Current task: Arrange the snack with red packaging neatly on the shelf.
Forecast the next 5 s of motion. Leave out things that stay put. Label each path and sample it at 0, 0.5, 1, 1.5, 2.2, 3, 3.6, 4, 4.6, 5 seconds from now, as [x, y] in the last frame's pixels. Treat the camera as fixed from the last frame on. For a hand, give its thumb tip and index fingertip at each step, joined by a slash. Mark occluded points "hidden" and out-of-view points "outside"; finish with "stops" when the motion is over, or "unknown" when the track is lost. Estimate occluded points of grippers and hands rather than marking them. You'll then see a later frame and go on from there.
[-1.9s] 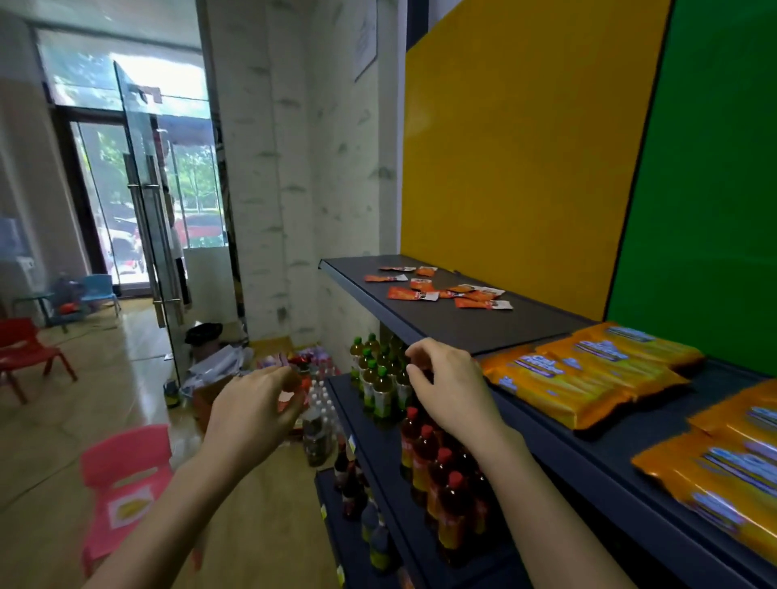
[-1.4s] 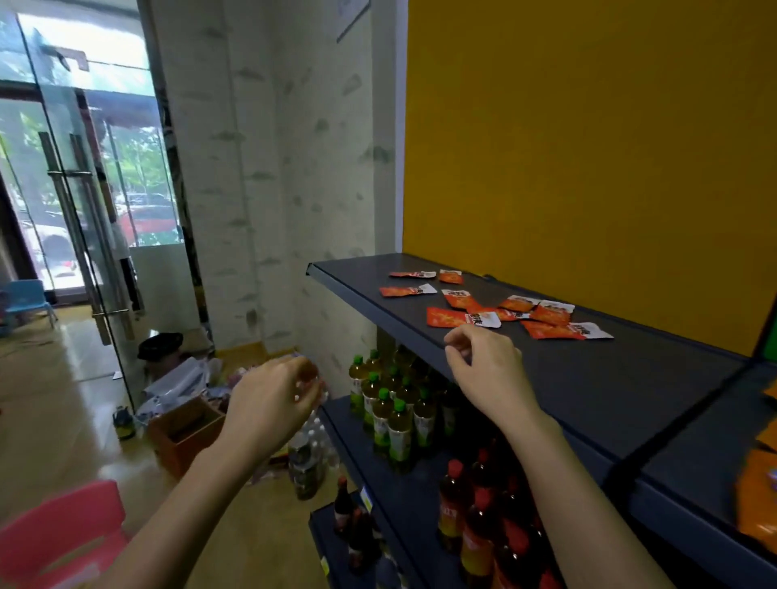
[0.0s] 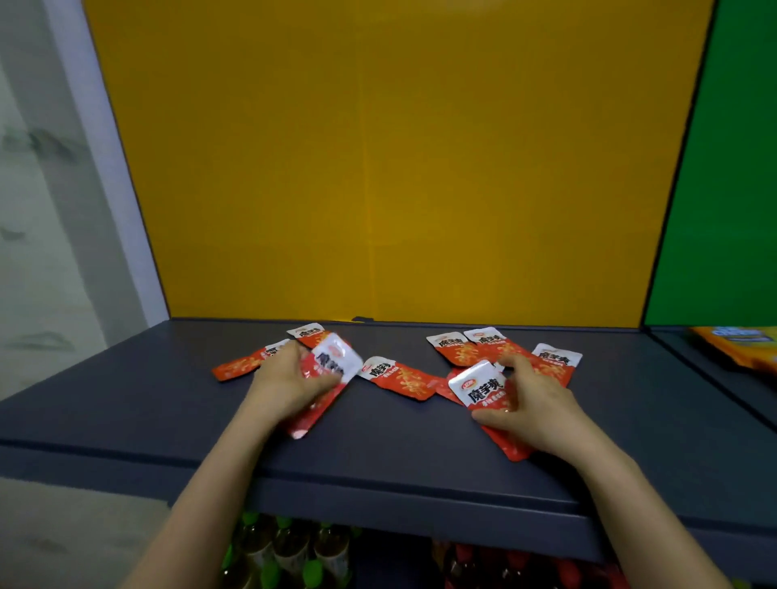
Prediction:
red and white snack packet: [490, 407] [501, 348] [449, 345] [453, 336] outside hidden hidden hidden hidden hidden
red and white snack packet: [454, 349] [454, 349] [448, 338] [442, 327] outside hidden hidden hidden hidden hidden
red and white snack packet: [323, 384] [395, 371] [402, 364] [387, 340] [591, 368] outside hidden hidden hidden hidden
red and white snack packet: [401, 378] [401, 378] [411, 370] [371, 313] [574, 328] hidden hidden hidden hidden hidden
left hand: [338, 369]/[313, 367] [400, 357]/[372, 351] [412, 355]/[363, 328] [391, 325]/[371, 317] [609, 343]/[613, 327] unknown
right hand: [469, 407]/[490, 354] [484, 347]/[503, 328] [444, 345]/[466, 351] [446, 335]/[467, 311] outside unknown

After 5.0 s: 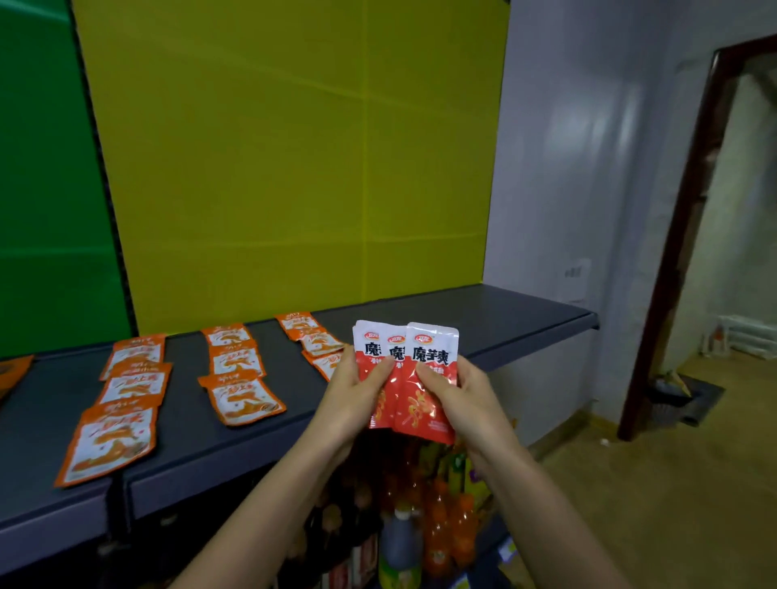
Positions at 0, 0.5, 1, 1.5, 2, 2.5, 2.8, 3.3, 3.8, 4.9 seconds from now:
red and white snack packet: [426, 381] [397, 313] [359, 314] [359, 305] stops
red and white snack packet: [397, 370] [344, 299] [329, 303] [331, 306] [334, 305] [375, 295] [379, 321] [375, 327] hidden [379, 325]
red and white snack packet: [376, 370] [312, 286] [303, 293] [305, 298] [309, 296] [324, 307] [312, 312] [320, 311] [378, 317] [406, 356]
red and white snack packet: hidden hidden hidden hidden hidden [349, 300] [353, 298] [361, 295] [369, 292] [392, 287]
left hand: [392, 353]/[389, 343] [330, 281]/[326, 278] [318, 288]/[315, 287] [319, 292]/[316, 288] [323, 289]/[321, 289] [325, 292]/[325, 292] [308, 296]/[315, 299] [316, 300]/[321, 300] [379, 300]/[375, 294] [373, 289]/[377, 290]
right hand: [416, 363]/[412, 354] [395, 307]/[388, 310] [359, 304]/[366, 308] [351, 278]/[353, 292] [383, 271]/[383, 288] [377, 283]/[369, 287] [376, 306]/[382, 322] [371, 315]/[391, 320] [377, 296]/[375, 317] [415, 312]/[437, 332]

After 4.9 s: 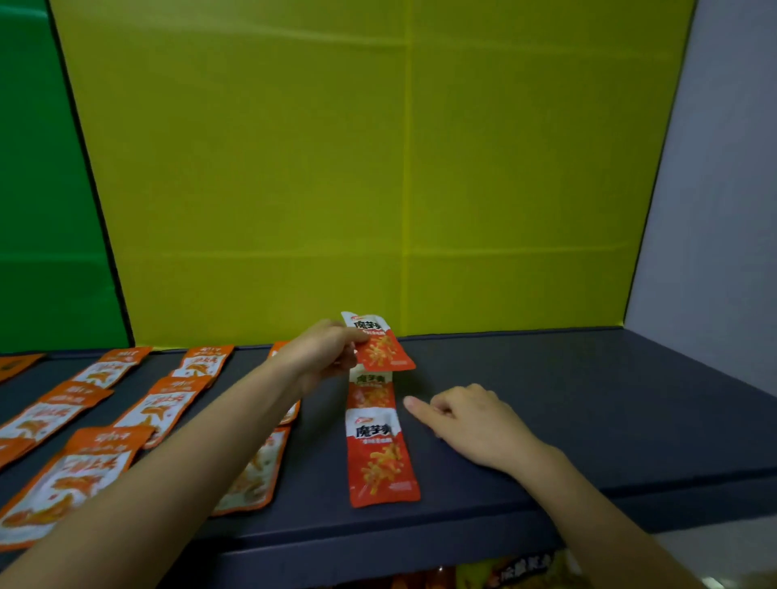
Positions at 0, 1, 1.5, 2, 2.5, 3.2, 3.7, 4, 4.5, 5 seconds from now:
red and white snack packet: [378, 342] [457, 351] [457, 351] hidden hidden hidden hidden hidden hidden hidden
left hand: [367, 336]/[361, 341] [422, 326]/[402, 322] outside unknown
right hand: [404, 393]/[449, 432] [505, 349]/[518, 373] [236, 390]/[254, 401] unknown

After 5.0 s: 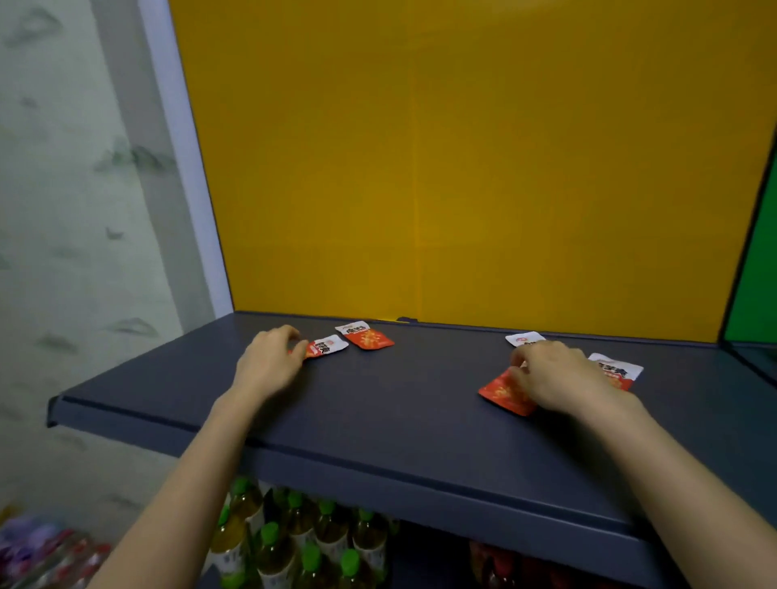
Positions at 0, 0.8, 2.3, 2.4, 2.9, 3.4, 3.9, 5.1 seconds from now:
red and white snack packet: [509, 392] [503, 387] [626, 335] [688, 348] [728, 405] outside hidden hidden
red and white snack packet: [526, 340] [526, 340] [590, 308] [644, 316] [674, 369] outside hidden hidden
red and white snack packet: [318, 349] [342, 330] [436, 309] [491, 322] [608, 383] [688, 348] hidden hidden
red and white snack packet: [365, 335] [365, 335] [452, 319] [505, 338] [593, 356] [656, 322] hidden hidden
red and white snack packet: [614, 372] [614, 372] [614, 372] [614, 372] [594, 405] [684, 412] hidden hidden
left hand: [304, 337]/[296, 332] [348, 323]/[346, 324] [449, 306]/[448, 298] [503, 318]/[503, 312] [634, 386]/[573, 350] [731, 342]/[692, 323] unknown
right hand: [508, 359]/[511, 359] [486, 388]/[503, 340] [611, 332]/[615, 319] [669, 345]/[671, 334] [711, 398]/[710, 382] outside unknown

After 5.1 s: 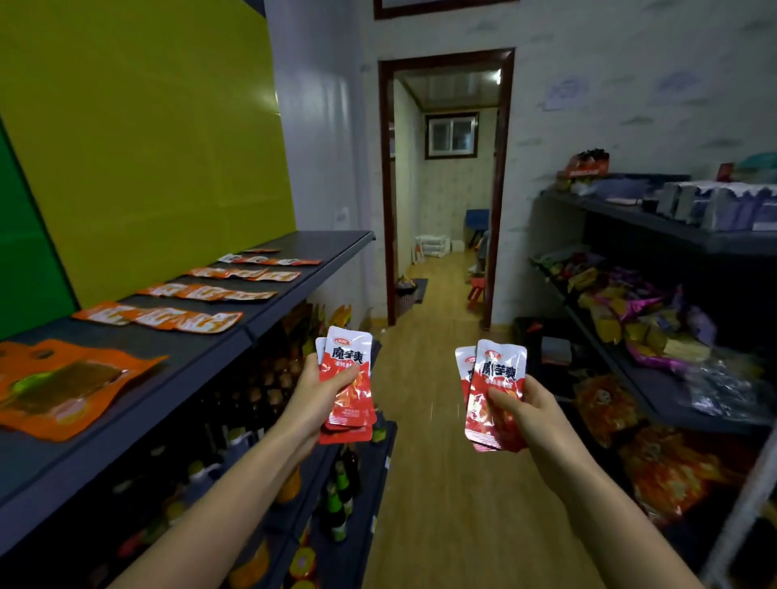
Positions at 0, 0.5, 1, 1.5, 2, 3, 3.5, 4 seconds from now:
red and white snack packet: [497, 393] [467, 313] [414, 266] [355, 227] [315, 230] [293, 248] stops
red and white snack packet: [466, 374] [448, 302] [402, 258] [350, 224] [307, 220] [302, 229] [319, 226] [331, 238]
red and white snack packet: [347, 376] [390, 310] [383, 271] [333, 233] [281, 228] [277, 237] [285, 237] [276, 237]
red and white snack packet: [323, 355] [375, 295] [369, 260] [323, 223] [278, 221] [274, 230] [299, 243] [290, 242]
red and white snack packet: [346, 434] [397, 339] [392, 291] [350, 250] [305, 245] [300, 253] [305, 250] [296, 249]
left hand: [357, 365]/[346, 353] [398, 299]/[390, 296] [387, 259]/[375, 258] [343, 223]/[327, 223] [291, 222]/[278, 221] [286, 230]/[274, 231] [292, 227]/[281, 230] [281, 229]/[274, 230]
right hand: [488, 390]/[484, 376] [462, 309]/[458, 304] [409, 264]/[405, 261] [350, 223]/[345, 221] [311, 230]/[311, 229] [291, 237]/[289, 237] [305, 227]/[311, 233] [316, 239]/[327, 243]

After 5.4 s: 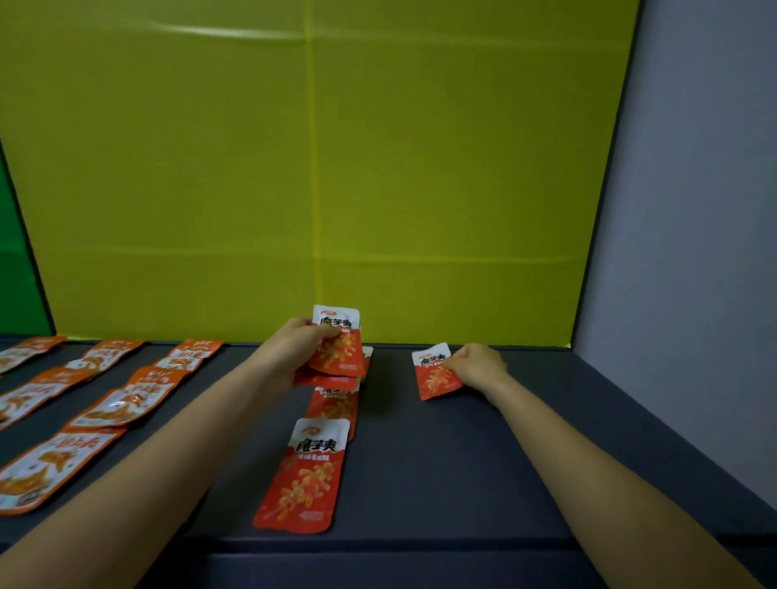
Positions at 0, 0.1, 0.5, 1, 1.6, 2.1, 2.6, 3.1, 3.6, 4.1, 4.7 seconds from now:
red and white snack packet: [336, 341] [336, 345] [353, 354] [444, 392] [467, 378] [449, 396] stops
red and white snack packet: [325, 380] [325, 386] [336, 400] [417, 439] [469, 472] [470, 469] [465, 466] [465, 466] [473, 474] [458, 490] [458, 490]
left hand: [343, 329]/[341, 335] [345, 331]/[342, 337] [364, 338]/[354, 342] [428, 367]/[426, 364] [467, 432]/[428, 426] [469, 426]/[433, 425] [431, 375]/[415, 372] [433, 385]/[423, 381] [451, 416]/[440, 404] [296, 406]/[293, 395] [307, 430]/[311, 418]
right hand: [443, 360]/[443, 368] [447, 359]/[449, 372] [454, 349]/[465, 358] [439, 358]/[444, 378] [463, 350]/[472, 373] [444, 370]/[479, 396] [460, 373]/[470, 362] [471, 387]/[473, 361] [472, 425]/[468, 384] [384, 411]/[381, 375] [334, 434]/[345, 399]

